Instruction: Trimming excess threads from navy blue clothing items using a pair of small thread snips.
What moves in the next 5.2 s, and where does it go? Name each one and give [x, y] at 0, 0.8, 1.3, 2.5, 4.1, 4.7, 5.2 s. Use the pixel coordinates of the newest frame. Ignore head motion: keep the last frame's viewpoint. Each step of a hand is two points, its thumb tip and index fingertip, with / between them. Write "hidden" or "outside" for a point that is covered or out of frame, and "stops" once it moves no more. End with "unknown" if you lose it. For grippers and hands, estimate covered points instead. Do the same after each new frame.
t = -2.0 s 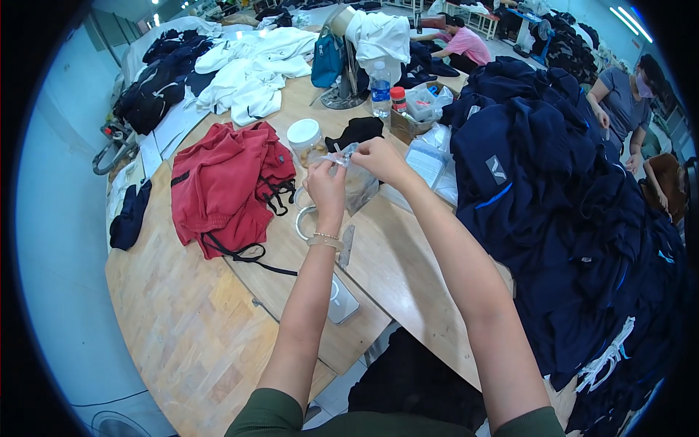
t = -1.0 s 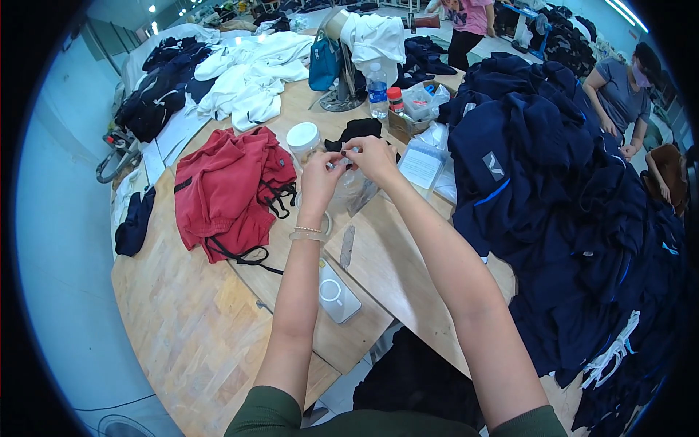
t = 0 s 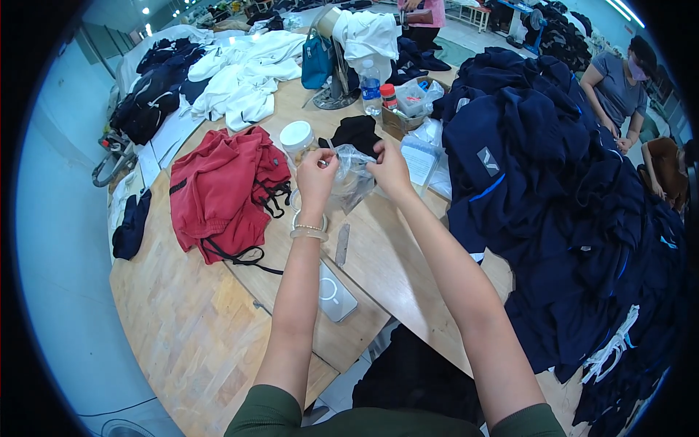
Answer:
left hand: [333, 159]/[330, 155] [336, 162]/[332, 157] [339, 162]/[335, 156] [343, 163]/[337, 154] [314, 171]/[301, 151] [501, 342]/[503, 345] unknown
right hand: [366, 166]/[370, 156] [370, 143]/[370, 146] [363, 141]/[367, 147] [343, 149]/[349, 141] [405, 166]/[399, 161] [452, 389]/[449, 379] [445, 387]/[445, 382]

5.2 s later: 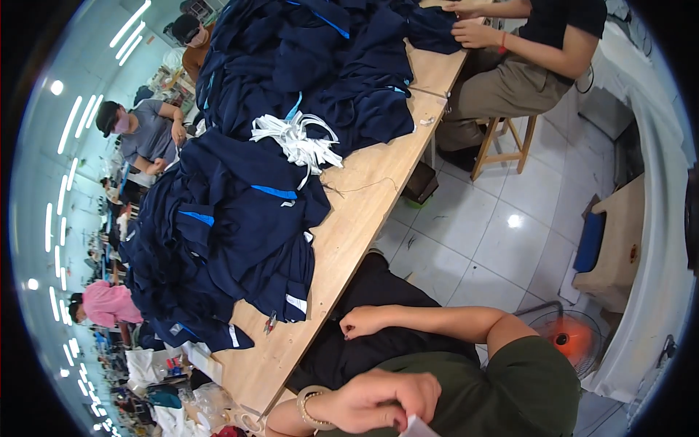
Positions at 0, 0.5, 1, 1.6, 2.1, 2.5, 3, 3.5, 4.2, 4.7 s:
left hand: [398, 423]/[411, 424] [522, 363]/[530, 364] [548, 358]/[541, 370] [481, 349]/[484, 339] [372, 357]/[375, 342] [357, 333]/[360, 323] [354, 298]/[354, 298] [364, 282]/[362, 279] [340, 347]/[345, 334] [206, 407]/[198, 403]
right hand: [347, 339]/[349, 334] [350, 326]/[347, 323] [355, 325]/[353, 322] [362, 292]/[356, 290] [371, 287]/[369, 266] [365, 268]/[364, 252] [380, 289]/[373, 284] [411, 275]/[405, 272] [438, 239]/[434, 235] [248, 351]/[253, 349]

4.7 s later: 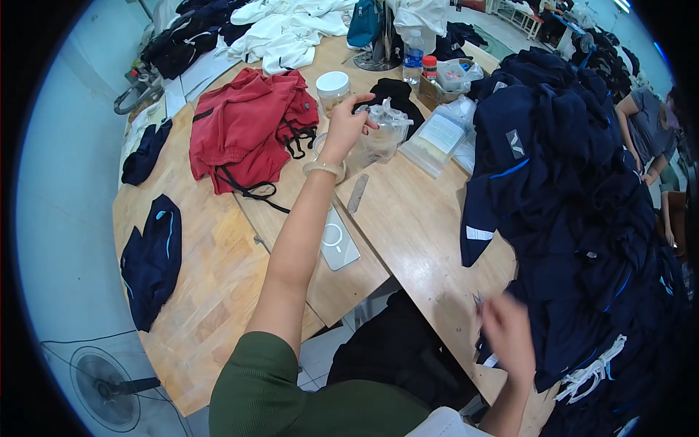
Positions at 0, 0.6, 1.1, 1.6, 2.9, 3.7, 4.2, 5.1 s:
clear plastic bag with a cup inside: [382, 132] [377, 141] [380, 141] [379, 142] [382, 140] [380, 137] [383, 120] [411, 102]
left hand: [363, 113]/[370, 100] [377, 117]/[388, 104] [386, 111]/[389, 108] [384, 112]/[387, 112] [384, 112]/[387, 111] [345, 118]/[347, 118] [355, 105]/[368, 111] [389, 93]/[399, 95]
right hand: [479, 308]/[478, 313] [392, 118]/[394, 115] [399, 115]/[401, 114] [396, 114]/[395, 114] [399, 113]/[396, 119] [421, 121]/[416, 125] [426, 103]/[404, 120] [444, 86]/[428, 100]

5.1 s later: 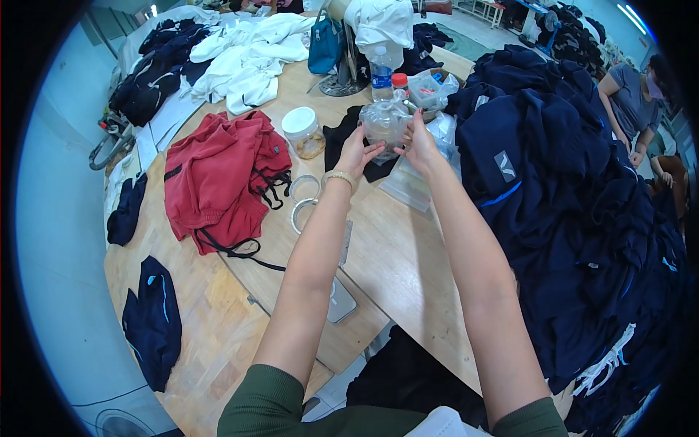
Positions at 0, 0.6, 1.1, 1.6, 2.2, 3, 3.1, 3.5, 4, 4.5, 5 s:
red thread snips: hidden hidden [495, 338] [495, 338] [495, 338] [566, 395] [567, 392] [604, 317] [550, 384] [559, 388] [623, 383]
navy pants with elastic waistband: hidden hidden hidden hidden [603, 218] [603, 218] [603, 218] [603, 218] [603, 218] [586, 198] [628, 382]
navy garment with blue stripe: hidden hidden hidden hidden [617, 286] [617, 286] [617, 286] [617, 286] [618, 296] [602, 312] [602, 312]
left hand: [362, 121]/[372, 120] [383, 100]/[379, 85] [356, 163]/[352, 139] [411, 422]/[429, 414] [457, 373]/[474, 352] [556, 336]/[564, 335] [557, 329]/[560, 331] [506, 346]/[511, 344] [527, 304]/[532, 295] [581, 218]/[584, 201] [578, 436]/[590, 408]
right hand: [420, 106]/[404, 121] [405, 113]/[408, 88] [519, 268]/[505, 240] outside/[453, 420] [484, 349]/[498, 338] [561, 385]/[554, 387] [562, 382]/[557, 379] [595, 308]/[614, 307] [540, 371]/[539, 371] [549, 374]/[544, 374] [603, 375]/[605, 367]

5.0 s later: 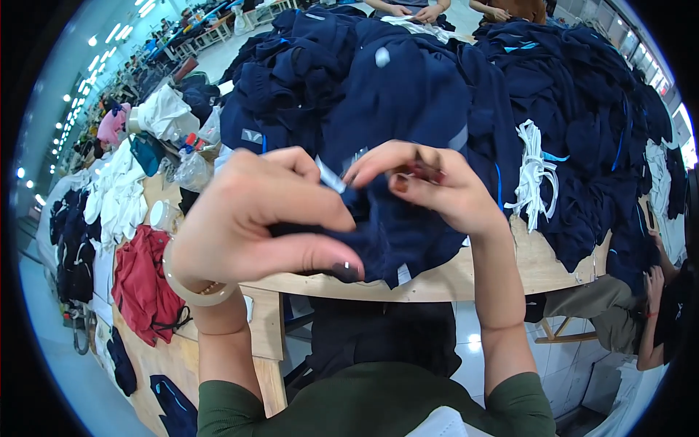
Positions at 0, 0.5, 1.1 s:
red thread snips: [422, 170] [479, 182] [384, 203]
navy pants with elastic waistband: [377, 164] [376, 259] [394, 273]
left hand: [348, 278]/[326, 236] [339, 244]/[345, 228] [399, 243]/[404, 234]
right hand: [399, 190]/[373, 183] [463, 203]/[467, 204] [385, 210]/[383, 210]

